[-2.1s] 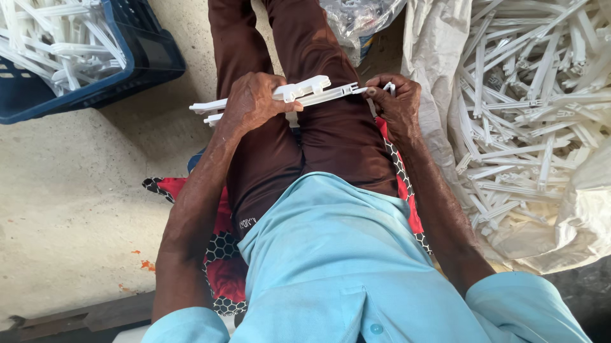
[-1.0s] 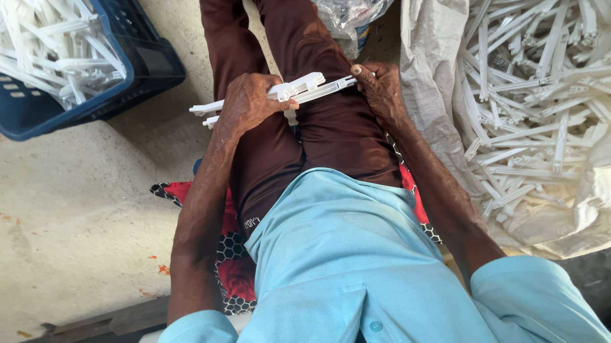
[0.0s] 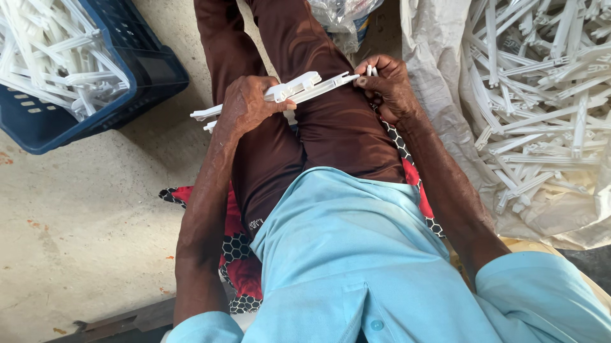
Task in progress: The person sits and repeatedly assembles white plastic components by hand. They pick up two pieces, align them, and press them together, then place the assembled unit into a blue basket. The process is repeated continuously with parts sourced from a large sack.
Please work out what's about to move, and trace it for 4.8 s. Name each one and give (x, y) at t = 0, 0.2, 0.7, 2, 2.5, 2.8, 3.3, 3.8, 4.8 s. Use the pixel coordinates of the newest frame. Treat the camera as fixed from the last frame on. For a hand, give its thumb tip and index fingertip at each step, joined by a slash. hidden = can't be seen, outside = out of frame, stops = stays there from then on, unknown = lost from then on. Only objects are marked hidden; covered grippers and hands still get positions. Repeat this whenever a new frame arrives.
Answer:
right hand: (357, 81)/(361, 73) (356, 77)/(359, 73) (349, 66)/(358, 80) (348, 68)/(357, 89) (347, 73)/(357, 88) (352, 74)/(356, 80) (350, 68)/(356, 83) (351, 66)/(357, 85) (354, 66)/(357, 77)

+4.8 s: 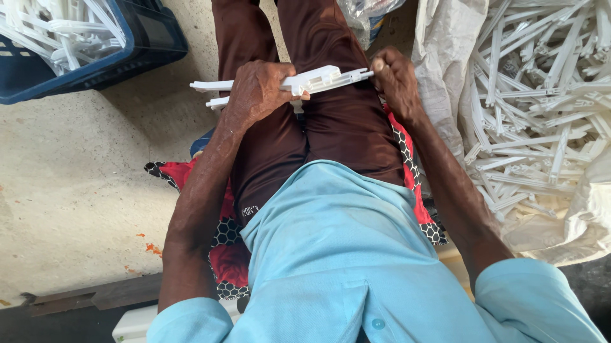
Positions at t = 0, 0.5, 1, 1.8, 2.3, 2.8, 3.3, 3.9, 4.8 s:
handful of small white plastic pins: hidden (387, 72) (386, 73) hidden hidden hidden (388, 75) (430, 80) (404, 81)
left hand: (309, 99)/(289, 86) (309, 98)/(291, 82) (309, 98)/(290, 85) (309, 98)/(289, 84) (308, 97)/(293, 81) (308, 97)/(290, 81) (306, 98)/(288, 78) outside (312, 109)/(314, 87)
right hand: (378, 60)/(377, 72) (374, 65)/(376, 73) (371, 69)/(376, 75) (364, 62)/(369, 80) (364, 67)/(372, 79) (367, 66)/(373, 73) (383, 55)/(386, 64) (442, 79)/(435, 71) (412, 63)/(408, 62)

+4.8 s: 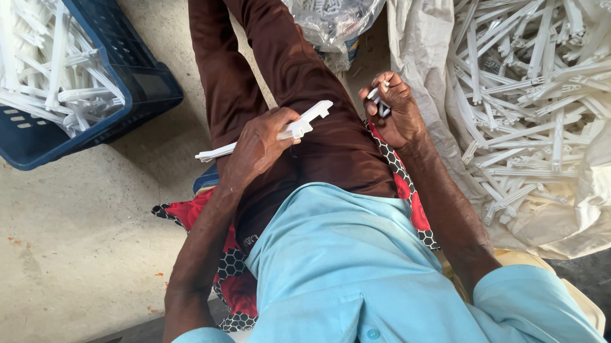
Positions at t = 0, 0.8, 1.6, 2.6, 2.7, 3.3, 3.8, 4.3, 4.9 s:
bunch of long white plastic strips: (265, 135) (268, 121) stops
left hand: (298, 138)/(297, 119) (293, 118)/(290, 113) (299, 119)/(291, 108) (298, 120)/(287, 107) (299, 120)/(287, 106) (298, 123)/(287, 111) (297, 121)/(285, 111) (299, 119)/(289, 111) (300, 120)/(289, 107)
right hand: (383, 84)/(379, 83) (352, 95)/(356, 92) (343, 84)/(347, 100) (342, 90)/(350, 102) (339, 87)/(351, 105) (340, 90)/(347, 102) (341, 93)/(348, 101) (348, 93)/(353, 101) (347, 101)/(355, 101)

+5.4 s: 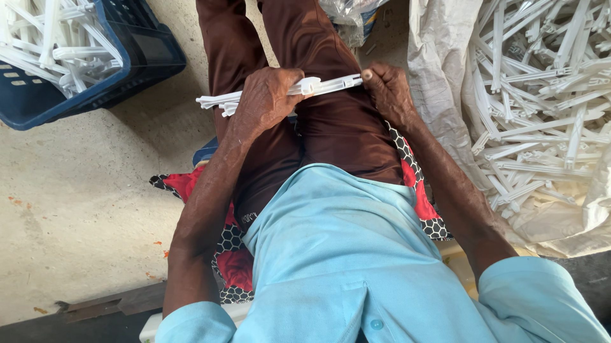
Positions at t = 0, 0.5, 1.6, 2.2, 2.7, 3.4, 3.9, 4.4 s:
left hand: (306, 95)/(300, 82) (305, 95)/(294, 91) (305, 94)/(294, 90) (306, 93)/(292, 91) (304, 94)/(294, 87) stops

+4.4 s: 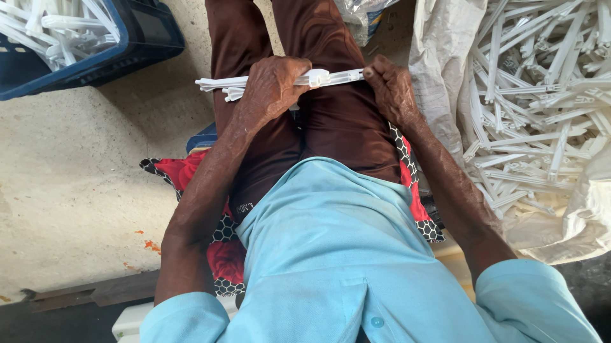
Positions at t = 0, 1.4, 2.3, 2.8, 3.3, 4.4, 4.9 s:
bunch of long white plastic strips: (280, 82) (280, 80) (279, 80) (245, 73) hidden hidden hidden
bunch of long white plastic strips: hidden hidden hidden hidden hidden (272, 91) (301, 86)
handful of small white plastic pins: hidden hidden hidden (418, 89) (405, 108) (407, 90) (391, 86)
left hand: (311, 86)/(303, 77) (312, 85)/(302, 78) (311, 85)/(303, 77) (268, 73)/(259, 60) unknown
right hand: (363, 68)/(370, 79) (367, 59)/(372, 83) (366, 67)/(371, 78) (424, 68)/(422, 77) (411, 88)/(408, 86) (420, 72)/(411, 69) (389, 69)/(391, 65)

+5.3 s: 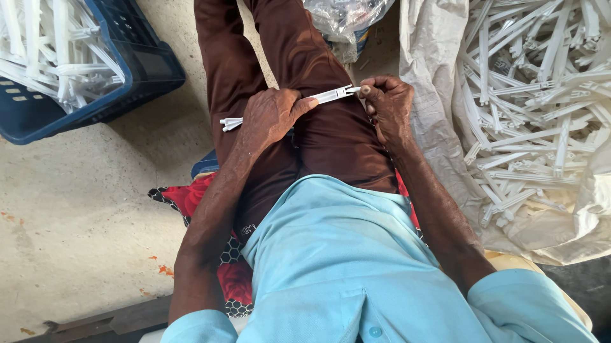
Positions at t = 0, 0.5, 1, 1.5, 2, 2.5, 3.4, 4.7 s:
handful of small white plastic pins: (364, 97) (378, 93) hidden hidden hidden hidden hidden hidden
right hand: (362, 86)/(365, 84) (359, 91)/(363, 84) (359, 84)/(364, 90) (359, 87)/(362, 95) (357, 88)/(362, 92) (358, 88)/(363, 93) (357, 92)/(364, 99) (361, 80)/(365, 98)

